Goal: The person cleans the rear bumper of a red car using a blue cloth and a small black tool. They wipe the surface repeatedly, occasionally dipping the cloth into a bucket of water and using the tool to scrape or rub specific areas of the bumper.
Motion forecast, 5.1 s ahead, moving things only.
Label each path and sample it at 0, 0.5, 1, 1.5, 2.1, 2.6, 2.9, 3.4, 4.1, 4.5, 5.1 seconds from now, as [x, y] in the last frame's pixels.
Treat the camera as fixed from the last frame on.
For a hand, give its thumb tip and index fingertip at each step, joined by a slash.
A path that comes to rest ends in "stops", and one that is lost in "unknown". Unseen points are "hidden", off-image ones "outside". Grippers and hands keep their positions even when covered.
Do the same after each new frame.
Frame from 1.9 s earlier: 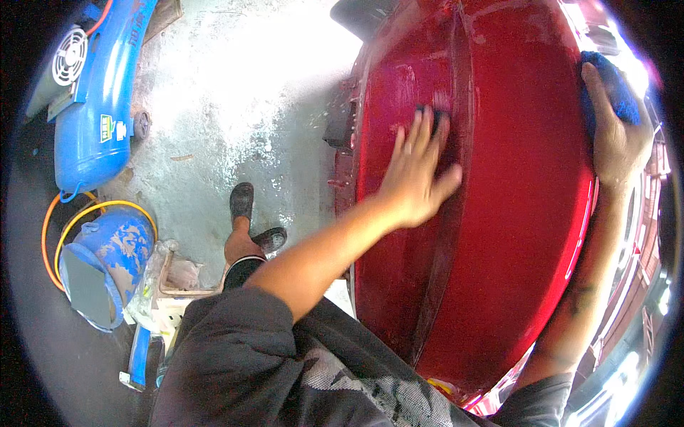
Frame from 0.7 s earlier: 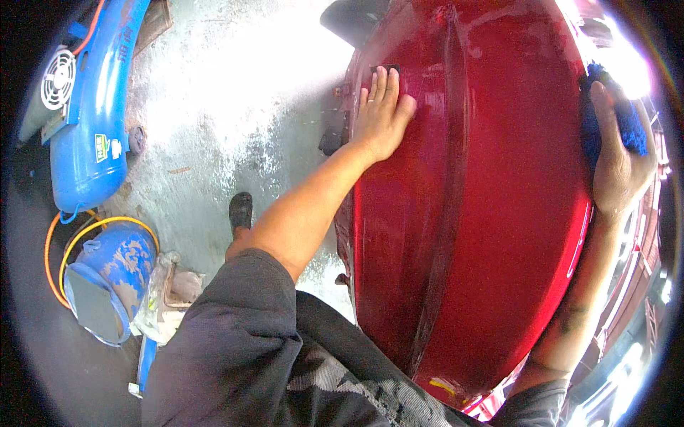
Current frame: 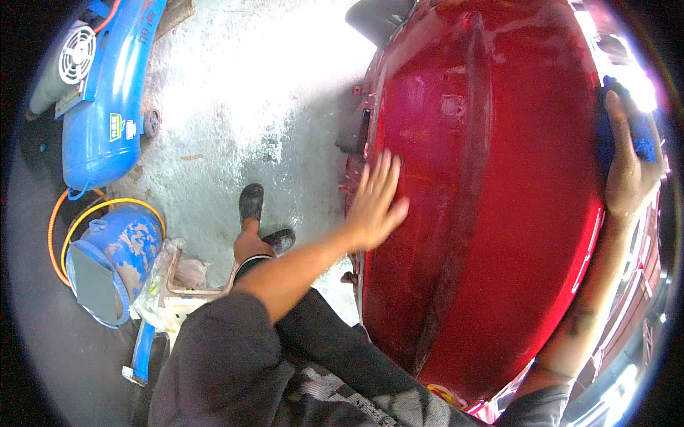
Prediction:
blue cloth: [626, 125] [622, 137] [625, 108] [618, 102] outside outside outside [313, 124] [190, 392] [217, 341] [205, 399]
small black sanding pad: [385, 172] [377, 166] [369, 161] outside [348, 37] [385, 76] [197, 267] [167, 340] [183, 368] [189, 377] [184, 384]
left hand: [408, 192]/[393, 150] [405, 164]/[391, 129] [373, 167]/[366, 140] outside outside outside outside [397, 123]/[326, 170] [179, 382]/[190, 388] [188, 342]/[201, 348] [206, 413]/[214, 401]
right hand: [614, 101]/[615, 82] [601, 119]/[617, 104] [611, 105]/[625, 97] [608, 103]/[624, 98] outside [382, 92]/[377, 94] [196, 281]/[194, 282] [162, 338]/[166, 348] [187, 371]/[190, 374] [184, 371]/[189, 377] [184, 386]/[182, 386]

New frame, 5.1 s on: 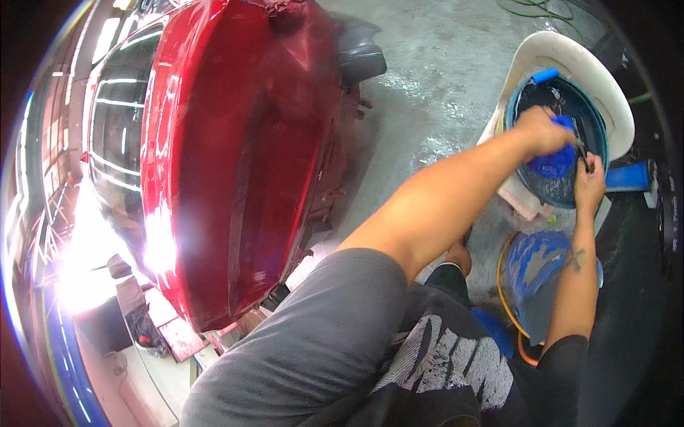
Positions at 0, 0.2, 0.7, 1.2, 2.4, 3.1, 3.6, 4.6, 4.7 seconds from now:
blue cloth: [555, 153] [490, 122] [267, 156] [272, 154] [270, 154] [269, 156] [270, 157] [262, 137] [260, 138]
small black sanding pad: [585, 159] [601, 171] [356, 199] [310, 171] [331, 123] [338, 135] [328, 132] [324, 149] [331, 126]
left hand: [571, 142]/[554, 130] [508, 103]/[508, 106] [255, 164]/[279, 152] [258, 161]/[286, 145] [253, 166]/[283, 143] [255, 168]/[280, 142] [252, 170]/[280, 144] [256, 147]/[268, 118] [256, 149]/[270, 122]
right hand: [585, 159]/[590, 158] [593, 165]/[599, 167] [349, 200]/[358, 195] [306, 182]/[320, 170] [321, 134]/[338, 123] [330, 141]/[339, 128] [319, 149]/[333, 135] [318, 156]/[331, 141] [323, 139]/[336, 125]

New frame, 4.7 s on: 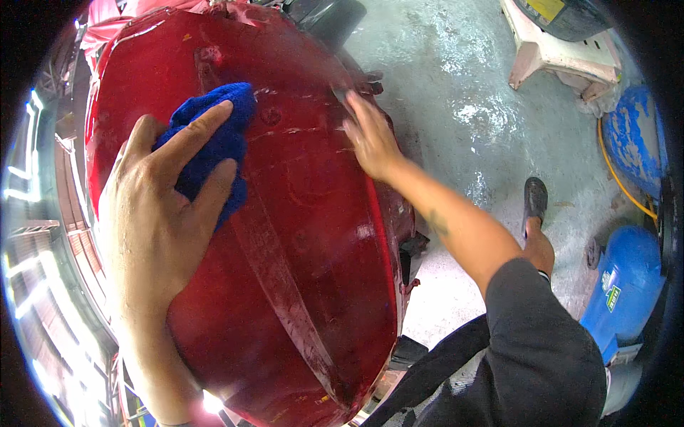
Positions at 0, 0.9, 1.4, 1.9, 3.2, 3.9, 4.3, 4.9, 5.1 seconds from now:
blue cloth: [210, 147] [224, 158] [228, 166] [227, 168] [223, 166] [227, 167] [221, 164] [223, 174] [229, 169]
small black sanding pad: [345, 100] [335, 80] [342, 109] hidden [370, 170] [373, 146] [380, 187] [372, 182] [372, 184]
left hand: [216, 174]/[208, 104] [231, 207]/[214, 123] [234, 206]/[218, 129] [235, 188]/[222, 117] [228, 188]/[222, 122] [234, 189]/[231, 122] [231, 186]/[226, 119] [228, 198]/[225, 126] [233, 198]/[229, 121]
right hand: [346, 124]/[350, 95] [331, 96]/[337, 70] [343, 134]/[349, 107] [344, 118]/[349, 98] [369, 208]/[377, 174] [377, 174]/[377, 145] [372, 215]/[381, 179] [374, 211]/[376, 177] [371, 209]/[376, 174]

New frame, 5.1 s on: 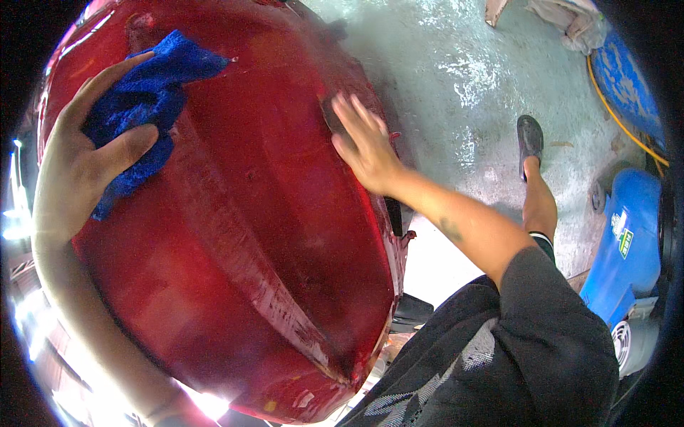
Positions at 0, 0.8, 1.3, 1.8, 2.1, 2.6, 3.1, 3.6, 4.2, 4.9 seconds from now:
blue cloth: [147, 107] [145, 105] [156, 110] [152, 114] [152, 116] [168, 117] [159, 121] [155, 117] [162, 112] [239, 307]
small black sanding pad: [333, 115] [335, 107] [388, 78] [382, 95] [342, 130] [343, 140] [328, 86] [309, 66] [346, 143] [391, 265]
left hand: [149, 132]/[148, 64] [147, 146]/[148, 67] [152, 154]/[144, 95] [158, 136]/[148, 87] [155, 144]/[146, 96] [168, 162]/[161, 90] [165, 169]/[159, 90] [159, 181]/[152, 96] [141, 184]/[146, 98] [245, 331]/[209, 301]
right hand: [337, 143]/[337, 105] [332, 132]/[332, 98] [383, 74]/[387, 72] [368, 105]/[373, 93] [344, 135]/[354, 125] [337, 146]/[345, 113] [322, 100]/[327, 79] [300, 81]/[303, 55] [335, 140]/[339, 109] [380, 264]/[386, 235]

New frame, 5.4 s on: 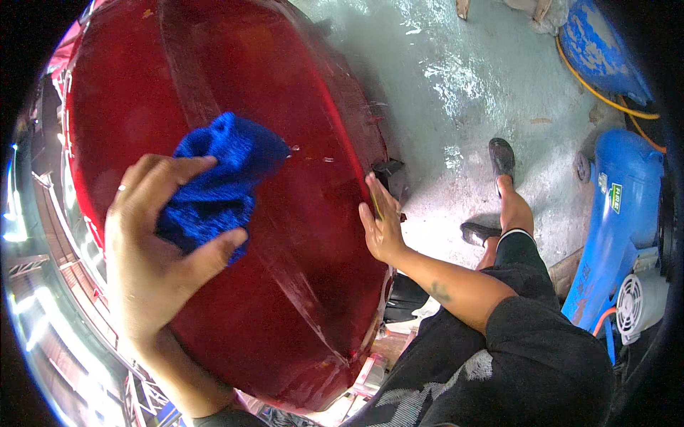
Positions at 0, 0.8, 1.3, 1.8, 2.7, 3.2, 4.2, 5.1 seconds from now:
blue cloth: [221, 184] [215, 196] [223, 184] [223, 189] [223, 200] [223, 206] [232, 195] [209, 212]
small black sanding pad: [376, 201] [349, 130] [360, 131] [342, 87] [342, 96] [331, 78] [359, 103] [380, 182]
left hand: [235, 240]/[204, 165] [240, 265]/[193, 179] [220, 261]/[203, 174] [223, 255]/[210, 167] [217, 273]/[204, 180] [214, 278]/[203, 186] [246, 271]/[204, 171] [221, 240]/[194, 160]
right hand: [360, 193]/[367, 164] [341, 130]/[345, 111] [340, 133]/[346, 111] [338, 91]/[342, 81] [339, 92]/[337, 67] [323, 91]/[326, 68] [350, 125]/[353, 107] [370, 204]/[375, 182]

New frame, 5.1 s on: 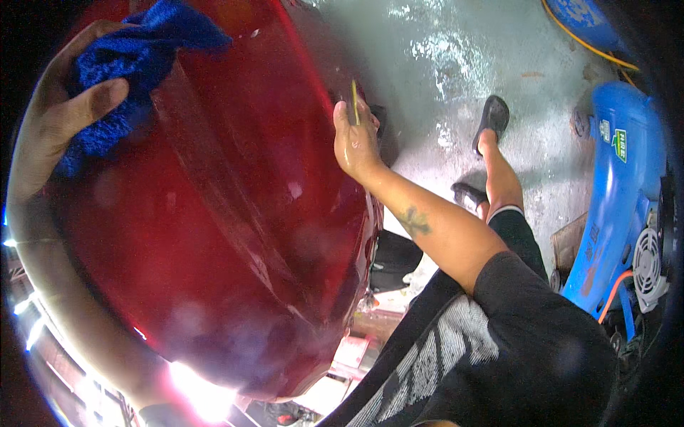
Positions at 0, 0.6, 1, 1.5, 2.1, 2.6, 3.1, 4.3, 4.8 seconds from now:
blue cloth: [134, 75] [136, 83] [123, 74] outside [313, 132] [299, 136] [315, 190] [318, 188] hidden
small black sanding pad: [353, 104] [362, 169] [424, 93] [461, 81] [410, 29] [343, 137] [341, 159] [330, 139] [334, 139]
left hand: [130, 87]/[135, 37] [136, 104]/[140, 51] [136, 65]/[130, 32] [223, 19]/[216, 1] [345, 145]/[335, 154] [298, 162]/[297, 166] [303, 218]/[307, 224] [296, 222]/[299, 222] unknown
right hand: [341, 125]/[349, 107] [345, 162]/[350, 135] [424, 85]/[434, 103] [460, 78]/[461, 80] [416, 30]/[411, 20] [365, 113]/[356, 144] [361, 127]/[357, 162] [362, 111]/[353, 152] [381, 96]/[362, 151]

